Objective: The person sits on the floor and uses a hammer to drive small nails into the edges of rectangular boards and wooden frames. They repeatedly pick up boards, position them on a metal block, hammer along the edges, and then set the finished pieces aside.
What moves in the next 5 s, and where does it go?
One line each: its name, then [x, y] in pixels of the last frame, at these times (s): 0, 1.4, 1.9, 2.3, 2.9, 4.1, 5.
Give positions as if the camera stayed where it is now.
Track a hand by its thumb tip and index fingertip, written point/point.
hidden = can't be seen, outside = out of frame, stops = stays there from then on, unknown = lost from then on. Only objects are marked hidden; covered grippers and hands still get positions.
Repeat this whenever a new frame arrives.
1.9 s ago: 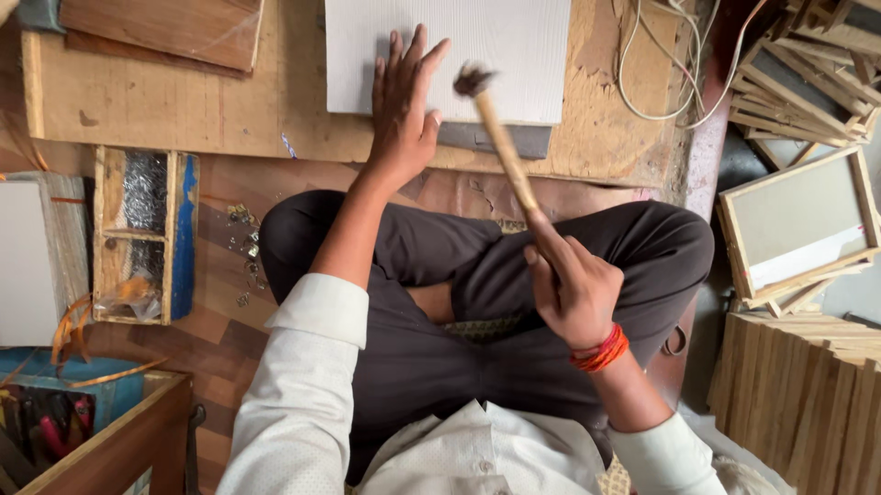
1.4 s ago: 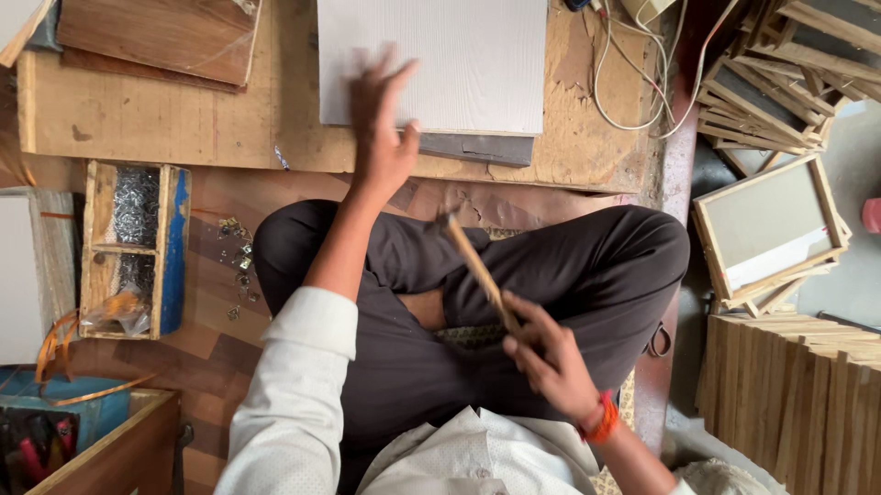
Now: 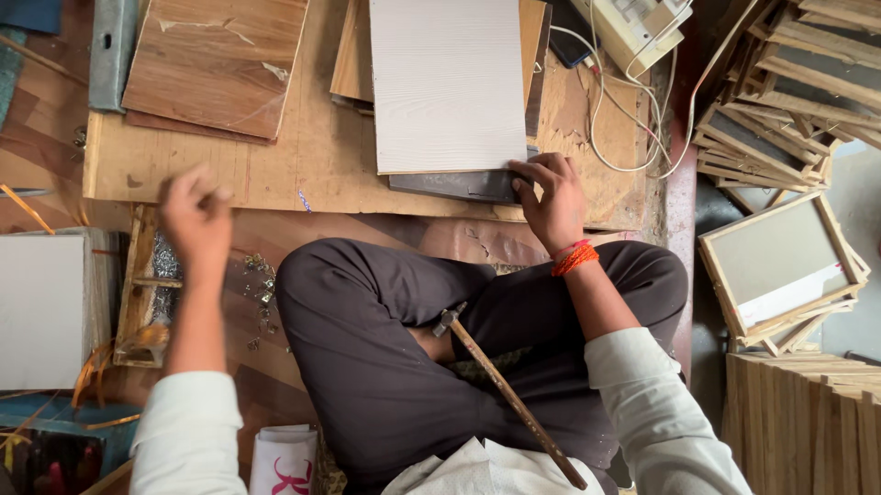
wooden-handled hammer: [507, 392] [507, 392] [507, 392] [545, 276] [577, 205] [548, 222] [550, 224]
white-backed wooden frame: [449, 76] [445, 91] [453, 102] [450, 112] [448, 116] [448, 116] [455, 98]
left hand: [225, 185]/[207, 165] [479, 146]/[483, 141] [504, 153]/[500, 147] [505, 164]/[503, 162] [506, 163]/[502, 162] [492, 152]/[513, 113] [204, 221]/[200, 213]
right hand: [518, 184]/[513, 163] [512, 179]/[508, 168] [502, 331]/[504, 285] [564, 337]/[579, 280] [572, 269]/[590, 236] [550, 281]/[558, 242] [546, 289]/[567, 248]

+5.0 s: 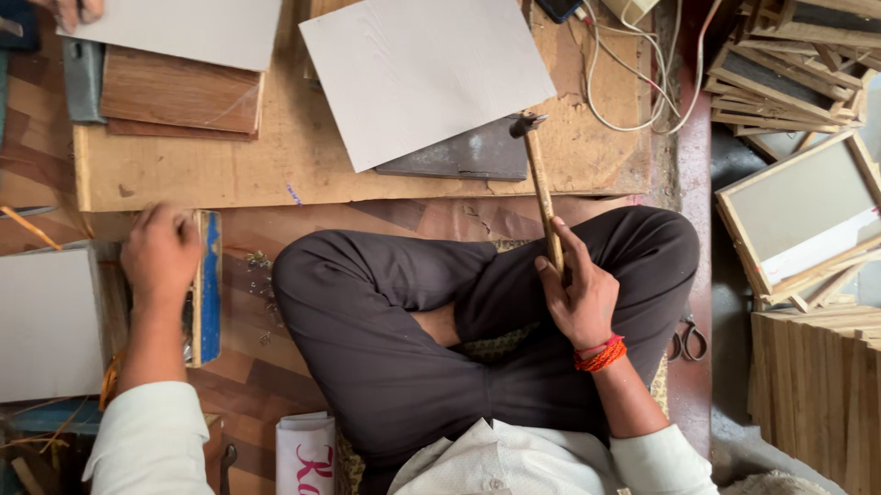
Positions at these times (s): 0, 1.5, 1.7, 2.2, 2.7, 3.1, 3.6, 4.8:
wooden-handled hammer: [542, 193] [518, 181] [504, 172] [505, 169] [492, 174] [536, 185] stops
white-backed wooden frame: [427, 69] [420, 80] [421, 85] [420, 82] [418, 80] [413, 70] [408, 73] [407, 79]
left hand: [197, 222]/[192, 214] [455, 127]/[449, 126] [456, 129]/[449, 129] [439, 137]/[442, 84] [443, 137]/[429, 72] [406, 140]/[426, 140] [184, 265]/[183, 251] [495, 132]/[488, 128]
right hand: [541, 261]/[559, 217] [527, 248]/[535, 206] [520, 240]/[524, 199] [523, 240]/[524, 199] [516, 243]/[518, 205] [535, 254]/[553, 210] [537, 248]/[550, 207] [547, 254]/[557, 211]

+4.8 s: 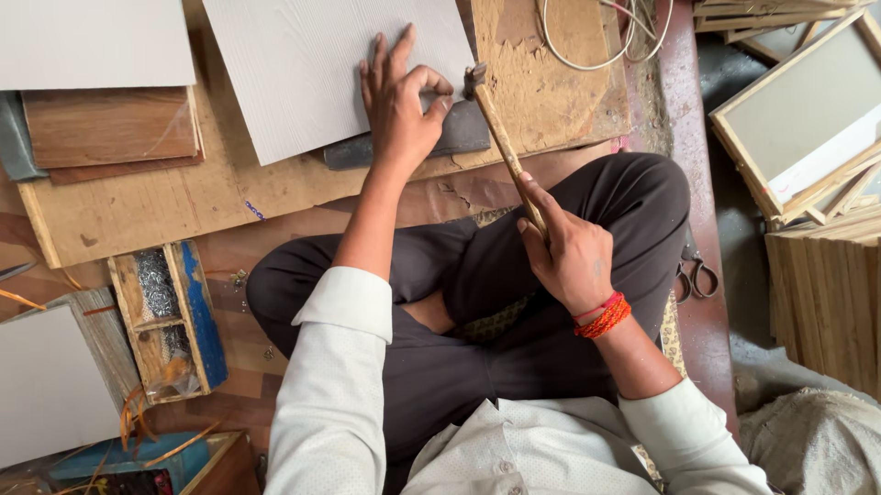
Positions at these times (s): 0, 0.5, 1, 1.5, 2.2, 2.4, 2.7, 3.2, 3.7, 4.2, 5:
wooden-handled hammer: [507, 151] [527, 145] [510, 145] [531, 168] [506, 166] [485, 173] [484, 170] [484, 182] [483, 180] [486, 180] [458, 181]
white-backed wooden frame: [340, 62] [345, 73] [344, 73] [345, 57] [365, 54] [362, 70] [362, 70] [362, 70] [362, 70] [369, 83] [376, 86]
left hand: [451, 99]/[442, 97] [440, 98]/[439, 73] [431, 99]/[427, 38] [435, 87]/[426, 24] [327, 178]/[346, 139] [223, 220]/[215, 201] [170, 272]/[164, 272] [172, 279]/[170, 269] [148, 260]/[144, 261] [392, 137]/[384, 136] [398, 140]/[392, 141]
right hand: [524, 226]/[526, 178] [531, 217]/[539, 180] [532, 225]/[531, 181] [538, 243]/[550, 189] [518, 241]/[528, 191] [504, 243]/[502, 197] [500, 244]/[499, 199] [497, 254]/[498, 206] [497, 252]/[496, 206] [503, 252]/[501, 206] [489, 260]/[479, 214]

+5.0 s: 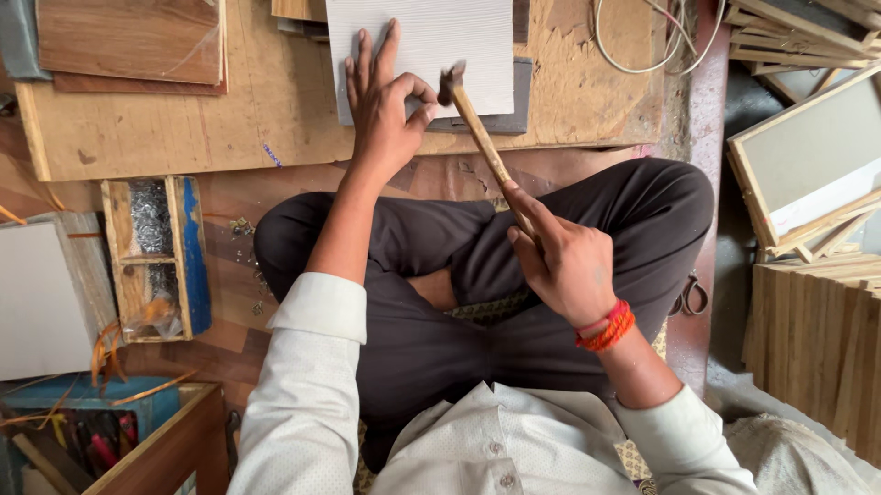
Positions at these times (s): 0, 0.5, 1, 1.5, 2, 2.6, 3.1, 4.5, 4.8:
wooden-handled hammer: [491, 155] [526, 173] [474, 160] [488, 260] [500, 335] stops
white-backed wooden frame: [421, 47] [421, 61] [419, 49] [420, 28] outside [511, 142] [398, 170] [409, 180] [413, 180]
left hand: [431, 107]/[426, 107] [412, 104]/[420, 64] [409, 101]/[418, 52] [426, 125]/[432, 94] [278, 31]/[274, 25] [212, 228]/[200, 217] [244, 256]/[235, 246] [408, 178]/[400, 157] [390, 176]/[388, 169]
right hand: [514, 236]/[514, 188] [515, 224]/[518, 199] [508, 237]/[495, 195] [519, 328]/[512, 276] [582, 287]/[599, 247] [607, 181]/[627, 152] [444, 160]/[432, 130] [413, 175]/[418, 159] [441, 162]/[436, 150]

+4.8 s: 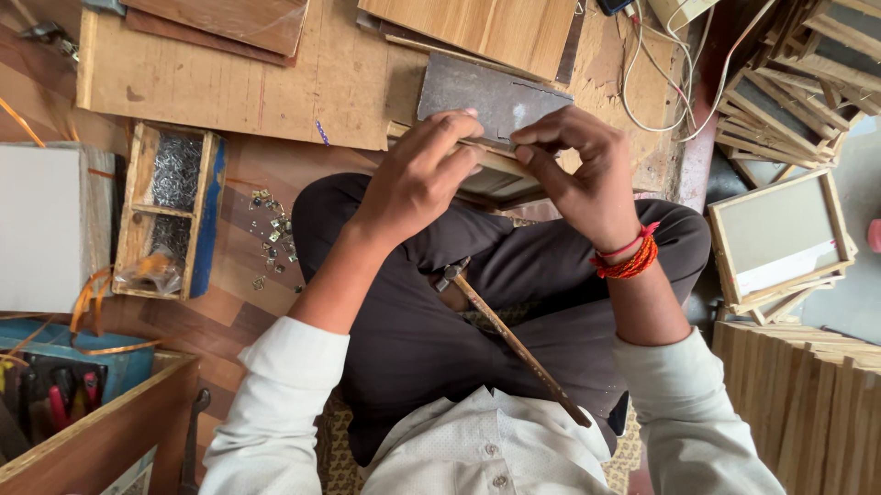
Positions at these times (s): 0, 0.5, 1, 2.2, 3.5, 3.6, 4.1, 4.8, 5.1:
wooden-handled hammer: [512, 341] [512, 341] [512, 341] [512, 341] [503, 341] [496, 334] [570, 191] [560, 163] [561, 155]
white-backed wooden frame: [489, 165] [481, 163] [471, 158] [462, 160] [489, 40] [493, 38] [478, 31] stops
small metal hanger clip: [501, 143] [498, 139] hidden [499, 132] [506, 125] stops
left hand: [471, 156]/[474, 148] [467, 138]/[465, 148] [467, 130]/[467, 127] [179, 190]/[182, 176] [414, 108]/[419, 95] [499, 111]/[501, 104] [511, 114]/[508, 110] [508, 117]/[508, 107] [496, 114]/[515, 64]
right hand: [521, 152]/[520, 140] [515, 132]/[513, 115] [500, 151]/[484, 113] [505, 152]/[510, 116] [500, 315]/[499, 266] [501, 349]/[499, 295] [581, 250]/[602, 208] [584, 230]/[601, 195] [581, 224]/[597, 192]

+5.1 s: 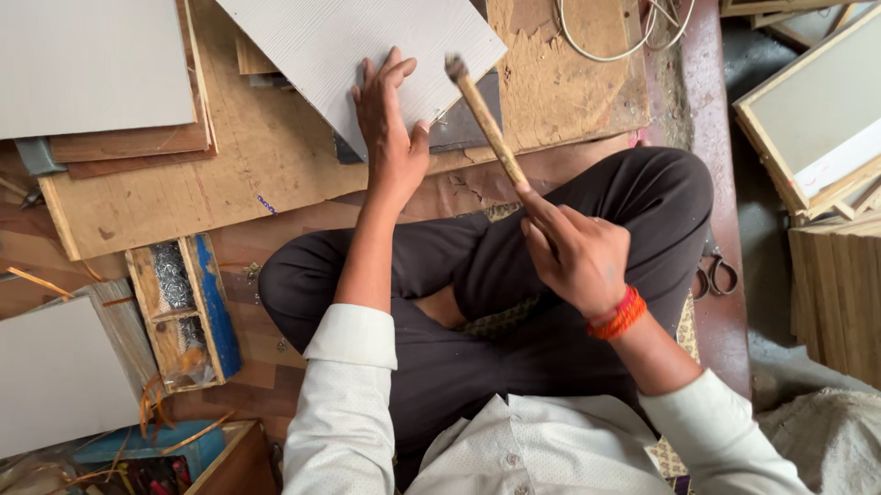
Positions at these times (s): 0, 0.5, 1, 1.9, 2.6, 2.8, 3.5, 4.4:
wooden-handled hammer: [498, 144] [495, 159] [508, 149] [499, 158] [483, 162] [489, 159] [506, 148] [509, 150]
white-backed wooden frame: [361, 45] [363, 52] [360, 9] [353, 30] [353, 30] [353, 30] [372, 30] [374, 34]
left hand: [421, 121]/[409, 68] [440, 108]/[432, 109] [439, 94]/[441, 91] [181, 274]/[182, 267] [178, 279]/[170, 273] [169, 231]/[163, 226] [426, 106]/[435, 86] [406, 110]/[418, 112]
right hand: [531, 226]/[530, 192] [517, 228]/[520, 187] [525, 213]/[524, 173] [521, 212]/[520, 174] [511, 220]/[511, 181] [511, 221]/[512, 180] [521, 220]/[520, 176] [522, 220]/[523, 175]

